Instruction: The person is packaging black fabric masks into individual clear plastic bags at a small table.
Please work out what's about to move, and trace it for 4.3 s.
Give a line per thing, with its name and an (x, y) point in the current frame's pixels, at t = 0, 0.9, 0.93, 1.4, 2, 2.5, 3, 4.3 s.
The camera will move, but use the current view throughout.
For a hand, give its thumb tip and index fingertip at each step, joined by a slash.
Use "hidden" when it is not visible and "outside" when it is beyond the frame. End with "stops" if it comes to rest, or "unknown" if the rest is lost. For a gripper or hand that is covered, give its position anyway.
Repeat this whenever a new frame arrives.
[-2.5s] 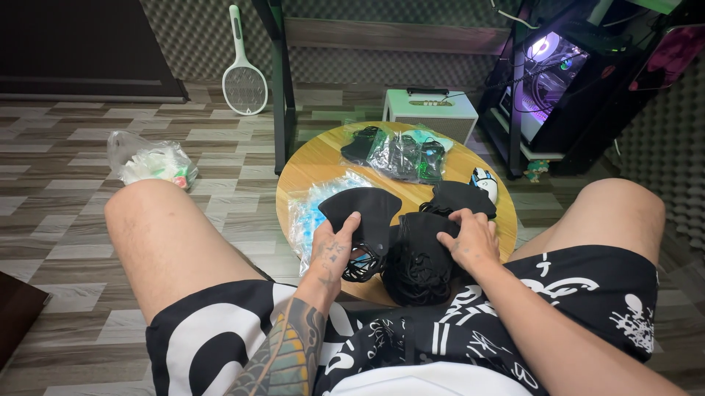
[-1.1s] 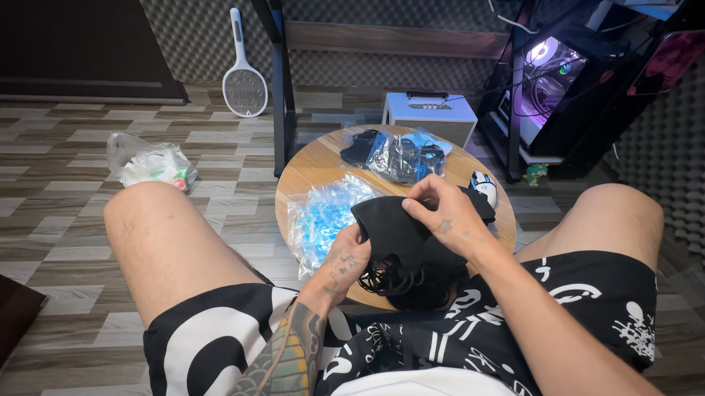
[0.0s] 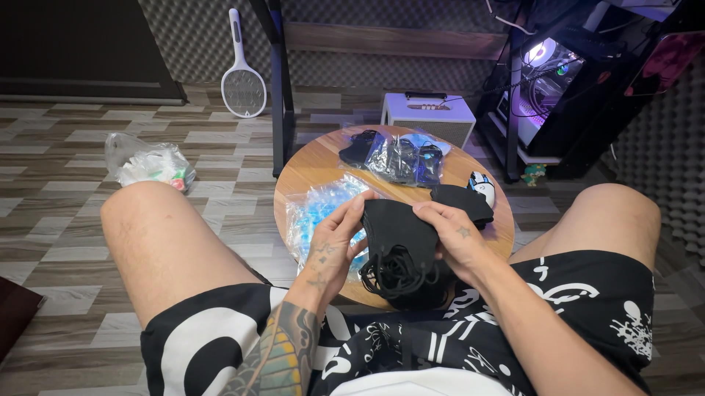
stack of black fabric masks: (398, 240) (403, 224) (410, 224) (464, 211) (438, 225) (381, 249) (393, 192) (483, 154)
clear plastic bag: hidden hidden hidden hidden (339, 227) (337, 217) (344, 211) (408, 188)
left hand: (365, 199)/(373, 194) (387, 216)/(383, 212) (383, 214)/(379, 211) (317, 241)/(297, 244) (334, 250)/(303, 253) (334, 209)/(335, 217) (321, 191)/(342, 211) (395, 182)/(403, 155)
right hand: (417, 210)/(406, 212) (398, 222)/(406, 219) (407, 222)/(416, 221) (461, 209)/(470, 211) (441, 219)/(445, 218) (384, 256)/(387, 239) (392, 192)/(387, 187) (487, 163)/(483, 154)

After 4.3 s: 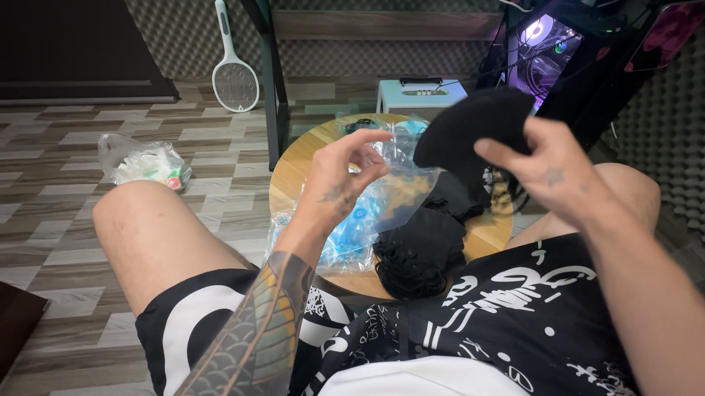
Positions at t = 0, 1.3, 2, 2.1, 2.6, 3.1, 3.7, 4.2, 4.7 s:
stack of black fabric masks: (474, 137) (432, 195) (416, 206) (416, 205) (416, 208) (370, 167) (443, 228) (443, 171) (690, 155)
clear plastic bag: (399, 176) (416, 188) (416, 199) (416, 197) (419, 198) (375, 150) (440, 219) (437, 171) (676, 154)
left hand: (385, 170)/(392, 142) (405, 102)/(372, 40) (411, 192)/(371, 145) (408, 184)/(372, 147) (425, 191)/(406, 182) (351, 154)/(347, 148) (398, 206)/(380, 175) (413, 161)/(403, 156) (346, 195)/(347, 195)
right hand: (477, 146)/(474, 137) (450, 176)/(433, 197) (444, 194)/(418, 183) (442, 193)/(416, 178) (433, 188)/(414, 181) (490, 174)/(457, 195) (472, 194)/(468, 189) (508, 187)/(459, 192) (552, 117)/(542, 117)

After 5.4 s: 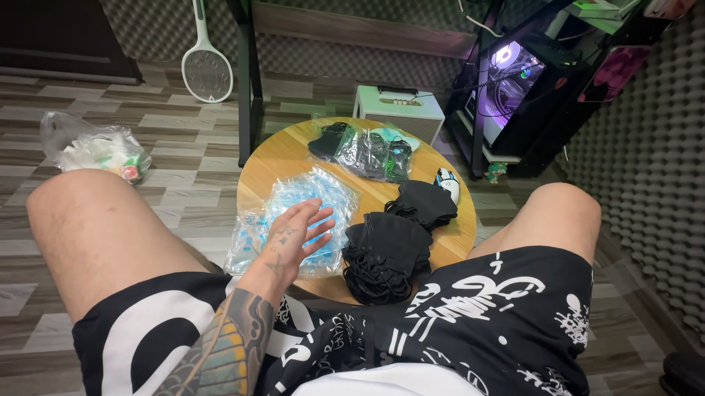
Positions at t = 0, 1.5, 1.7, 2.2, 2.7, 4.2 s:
left hand: (317, 205)/(320, 203) (315, 215)/(317, 212) (321, 221)/(323, 220) (326, 231)/(332, 230) (267, 227)/(228, 228) (321, 207)/(314, 216)

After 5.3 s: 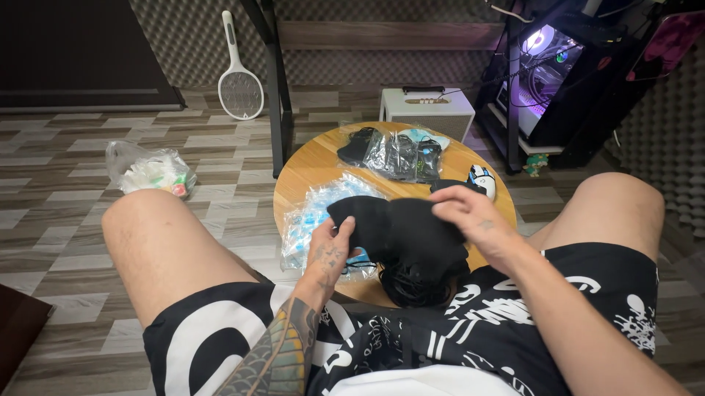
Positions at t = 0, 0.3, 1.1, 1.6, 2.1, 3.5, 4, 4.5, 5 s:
stack of black fabric masks: (361, 223) (389, 233) (377, 231) (368, 233) (367, 233) (393, 243) (391, 238) (395, 241) (383, 235)
left hand: (353, 213)/(354, 219) (390, 212)/(386, 222) (374, 223)/(374, 235) (364, 223)/(364, 230) (364, 224)/(366, 229) (400, 230)/(402, 242) (377, 216)/(387, 226) (360, 204)/(369, 200) (388, 218)/(391, 233)
right hand: (439, 206)/(434, 198) (405, 210)/(407, 202) (427, 206)/(426, 206) (436, 245)/(444, 229) (439, 242)/(447, 232) (401, 217)/(408, 214) (402, 208)/(401, 203) (409, 209)/(403, 208) (391, 196)/(387, 196)

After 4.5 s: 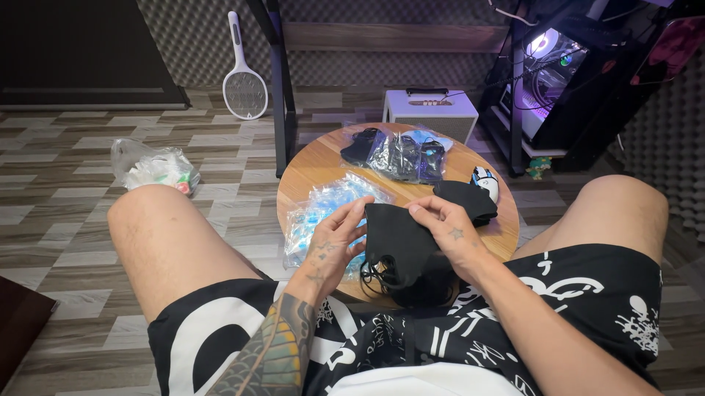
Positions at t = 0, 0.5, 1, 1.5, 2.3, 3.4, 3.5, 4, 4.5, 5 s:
stack of black fabric masks: (399, 240) (387, 233) (359, 221) (365, 223) (390, 235) (386, 232) (390, 233) (390, 233) (361, 227) (365, 227)
left hand: (365, 202)/(373, 198) (393, 217)/(395, 232) (352, 211)/(352, 223) (355, 215)/(354, 222) (393, 225)/(392, 233) (377, 203)/(385, 220) (362, 197)/(376, 209) (354, 196)/(370, 196) (360, 218)/(355, 233) (362, 219)/(356, 231)
right hand: (413, 208)/(407, 207) (395, 195)/(391, 195) (435, 237)/(442, 222) (440, 228)/(444, 224) (394, 206)/(394, 199) (397, 200)/(392, 199) (399, 201)/(395, 201) (401, 206)/(395, 206) (422, 215)/(423, 210) (432, 238)/(442, 225)

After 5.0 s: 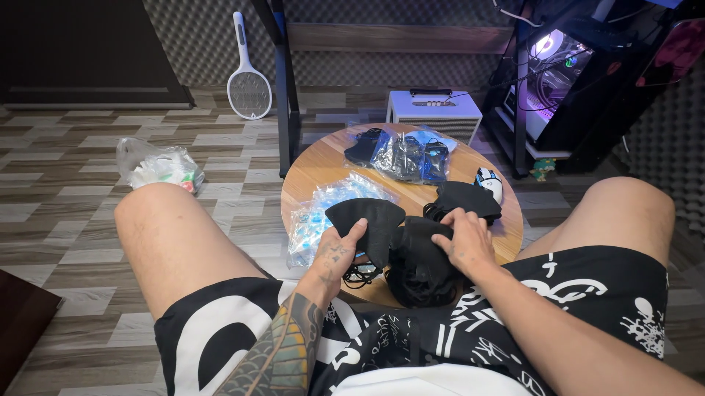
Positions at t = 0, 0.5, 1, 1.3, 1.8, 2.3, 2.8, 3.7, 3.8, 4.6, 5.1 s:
stack of black fabric masks: (369, 227) (361, 226) (385, 234) (386, 240) (389, 237) (389, 235) (382, 228) (370, 224) (369, 223) (384, 231) (385, 227)
left hand: (367, 219)/(360, 231) (356, 218)/(352, 229) (396, 227)/(393, 237) (403, 231)/(398, 240) (389, 207)/(396, 228) (358, 198)/(369, 198) (388, 217)/(383, 229) (371, 216)/(367, 224) (367, 216)/(364, 225) (395, 217)/(398, 231) (373, 201)/(378, 215)
right hand: (436, 239)/(446, 225) (448, 206)/(441, 203) (389, 204)/(391, 202) (386, 208)/(388, 205) (392, 201)/(391, 194) (397, 199)/(394, 206) (414, 193)/(412, 208) (441, 214)/(443, 209) (439, 207)/(434, 204) (387, 204)/(391, 194) (395, 193)/(390, 193)

